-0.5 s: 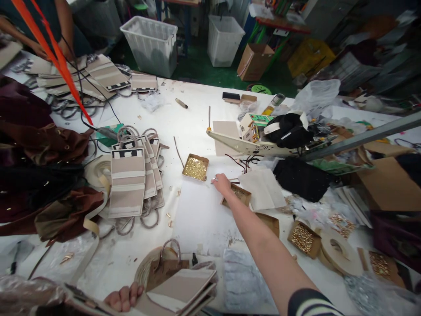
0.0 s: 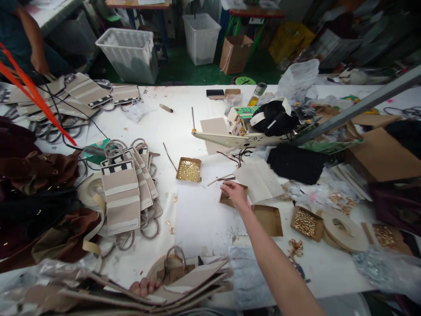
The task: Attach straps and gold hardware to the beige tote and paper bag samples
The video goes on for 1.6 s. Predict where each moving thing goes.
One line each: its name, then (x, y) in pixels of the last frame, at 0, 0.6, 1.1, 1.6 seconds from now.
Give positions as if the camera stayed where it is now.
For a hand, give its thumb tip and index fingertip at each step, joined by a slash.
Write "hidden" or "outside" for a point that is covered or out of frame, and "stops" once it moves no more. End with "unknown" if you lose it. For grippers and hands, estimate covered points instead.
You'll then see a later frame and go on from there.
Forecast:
stack of brown bag panels with handles: hidden (204, 213) (224, 203) (228, 198)
small gold metal clasp: hidden (268, 207) (278, 212) (272, 221)
right hand: (222, 183)/(223, 183) (274, 210)/(271, 203) (280, 216)/(278, 208) (277, 222)/(271, 212)

